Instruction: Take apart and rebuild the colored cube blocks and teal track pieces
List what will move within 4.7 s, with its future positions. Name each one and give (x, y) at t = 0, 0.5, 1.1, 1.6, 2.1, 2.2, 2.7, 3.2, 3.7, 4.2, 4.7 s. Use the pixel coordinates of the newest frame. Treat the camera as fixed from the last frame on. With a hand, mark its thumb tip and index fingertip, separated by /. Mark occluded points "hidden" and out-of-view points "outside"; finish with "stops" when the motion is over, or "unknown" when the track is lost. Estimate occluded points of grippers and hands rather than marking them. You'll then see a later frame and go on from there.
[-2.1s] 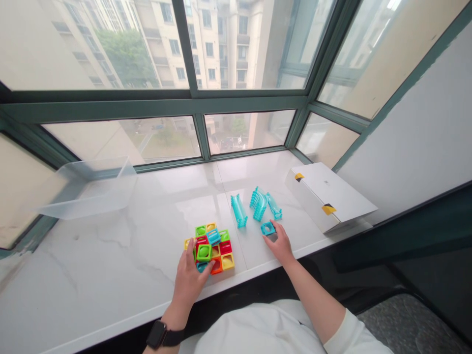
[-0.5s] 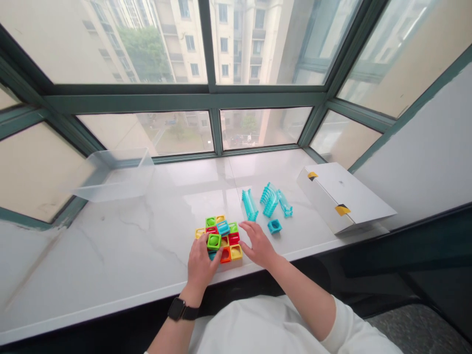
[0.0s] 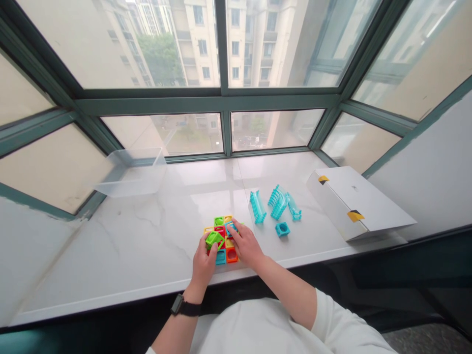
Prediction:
green cube block: (215, 241) (207, 238) (236, 248) (236, 250) (239, 249) (238, 247) (247, 246) (259, 249) (265, 233) stops
left hand: (215, 242)/(211, 233) (205, 239)/(209, 229) (237, 257)/(230, 233) (240, 260)/(234, 242) (239, 259)/(233, 240) (240, 257)/(231, 236) (248, 252)/(244, 236) (252, 257)/(250, 237) (226, 246)/(221, 231) stops
right hand: (235, 239)/(226, 226) (235, 240)/(231, 222) (249, 252)/(243, 242) (249, 254)/(240, 252) (251, 254)/(243, 245) (251, 253)/(244, 242) (253, 252)/(249, 236) (264, 255)/(258, 239) (267, 237)/(263, 226) stops

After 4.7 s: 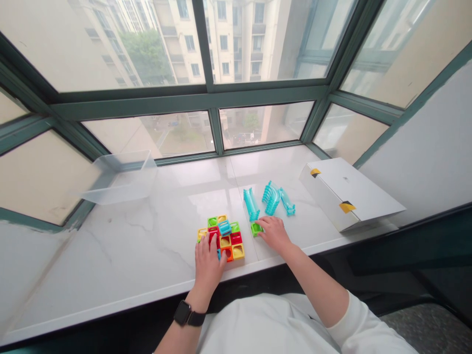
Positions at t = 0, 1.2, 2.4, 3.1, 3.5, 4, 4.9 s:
blue cube block: (225, 227) (225, 227) (225, 227) (225, 228) (225, 235) (241, 246) (236, 251)
left hand: (221, 250)/(216, 234) (222, 250)/(216, 235) (222, 250)/(217, 235) (221, 250)/(219, 235) (221, 250)/(218, 235) (221, 251)/(219, 236) (232, 255)/(228, 245)
right hand: (259, 232)/(255, 223) (266, 232)/(262, 220) (267, 231)/(261, 223) (230, 240)/(223, 231) (232, 237)/(221, 230) (251, 253)/(240, 240) (241, 262)/(240, 243)

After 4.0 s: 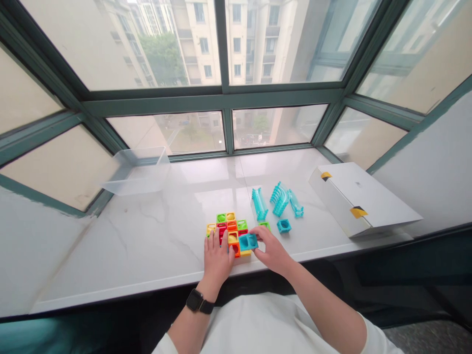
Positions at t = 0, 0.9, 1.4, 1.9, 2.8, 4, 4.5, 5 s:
blue cube block: (249, 242) (244, 246) (245, 245) (248, 247) (269, 247) (288, 222) stops
left hand: (229, 246)/(227, 231) (241, 249)/(237, 240) (244, 252)/(237, 237) (247, 256)/(241, 239) (266, 258)/(262, 245) (282, 229)/(281, 213) stops
right hand: (258, 249)/(248, 236) (249, 256)/(249, 239) (251, 249)/(249, 238) (253, 255)/(252, 240) (269, 254)/(266, 235) (292, 226)/(291, 212) (290, 227)/(287, 213) (289, 227)/(287, 213)

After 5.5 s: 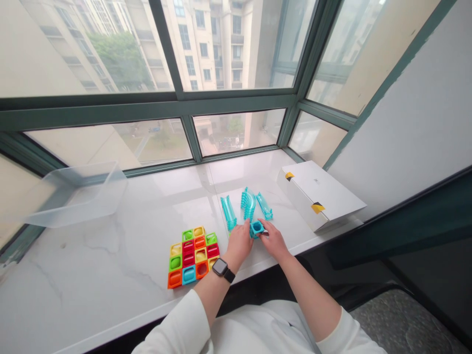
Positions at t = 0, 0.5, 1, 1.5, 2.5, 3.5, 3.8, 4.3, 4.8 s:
yellow cube block: hidden (215, 267) (215, 267) (215, 266) (219, 262) (210, 260) (207, 262) (203, 265) (208, 270)
left hand: (252, 239)/(250, 221) (194, 252)/(194, 242) (196, 255)/(195, 241) (195, 256)/(196, 242) (195, 256)/(196, 242) (205, 274)/(199, 256) (205, 274)/(200, 260) (194, 261)/(205, 258) (198, 262)/(214, 272)
right hand: (260, 234)/(257, 220) (259, 233)/(258, 219) (257, 248)/(255, 248) (220, 272)/(215, 268) (222, 267)/(228, 266) (212, 269)/(215, 259) (216, 270)/(217, 255) (216, 269)/(215, 255) (215, 276)/(208, 256)

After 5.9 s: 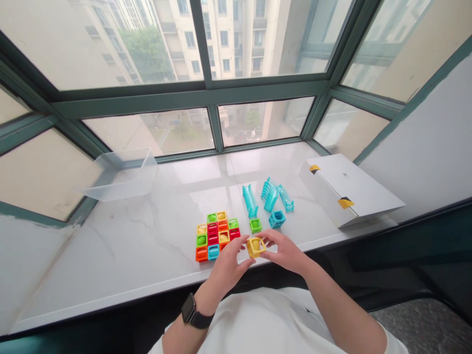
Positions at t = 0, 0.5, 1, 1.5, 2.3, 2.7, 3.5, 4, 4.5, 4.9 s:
yellow cube block: (255, 247) (265, 242) (262, 242) (261, 242) (257, 243) stops
left hand: (253, 260)/(250, 238) (250, 254)/(251, 237) (238, 246)/(240, 237) (226, 244)/(229, 237) (221, 242)/(222, 236) (218, 243)/(218, 235) (211, 239)/(212, 232) (216, 235)/(220, 227) (221, 234)/(224, 226) (220, 234)/(224, 227)
right hand: (261, 253)/(256, 238) (270, 248)/(263, 236) (268, 248)/(260, 236) (267, 249)/(260, 237) (265, 246)/(260, 232) (249, 236)/(251, 224) (249, 235)/(249, 224) (243, 242)/(237, 236) (230, 256)/(227, 254) (230, 252)/(227, 254)

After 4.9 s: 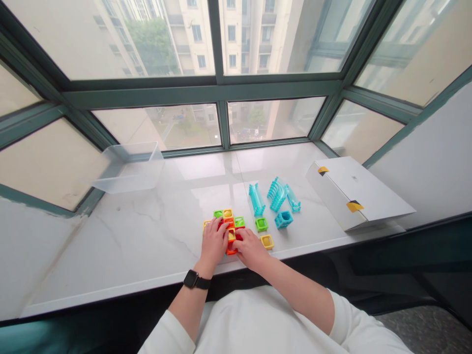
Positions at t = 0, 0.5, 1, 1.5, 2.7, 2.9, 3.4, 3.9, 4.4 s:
orange cube block: (232, 249) (236, 242) (254, 228) (241, 239) (243, 241) (243, 240) (247, 235) (250, 234) (269, 236)
left hand: (226, 231)/(230, 225) (221, 233)/(224, 226) (228, 232)/(229, 226) (240, 241)/(242, 237) (240, 241)/(242, 239) (240, 241)/(243, 234) (246, 244)/(241, 225) (252, 243)/(243, 231) (248, 241)/(246, 230)
right hand: (236, 250)/(232, 251) (241, 246)/(241, 246) (260, 229)/(253, 226) (249, 243)/(248, 234) (246, 249)/(245, 226) (246, 248)/(244, 232) (251, 242)/(249, 227) (251, 245)/(250, 223) (269, 244)/(270, 226)

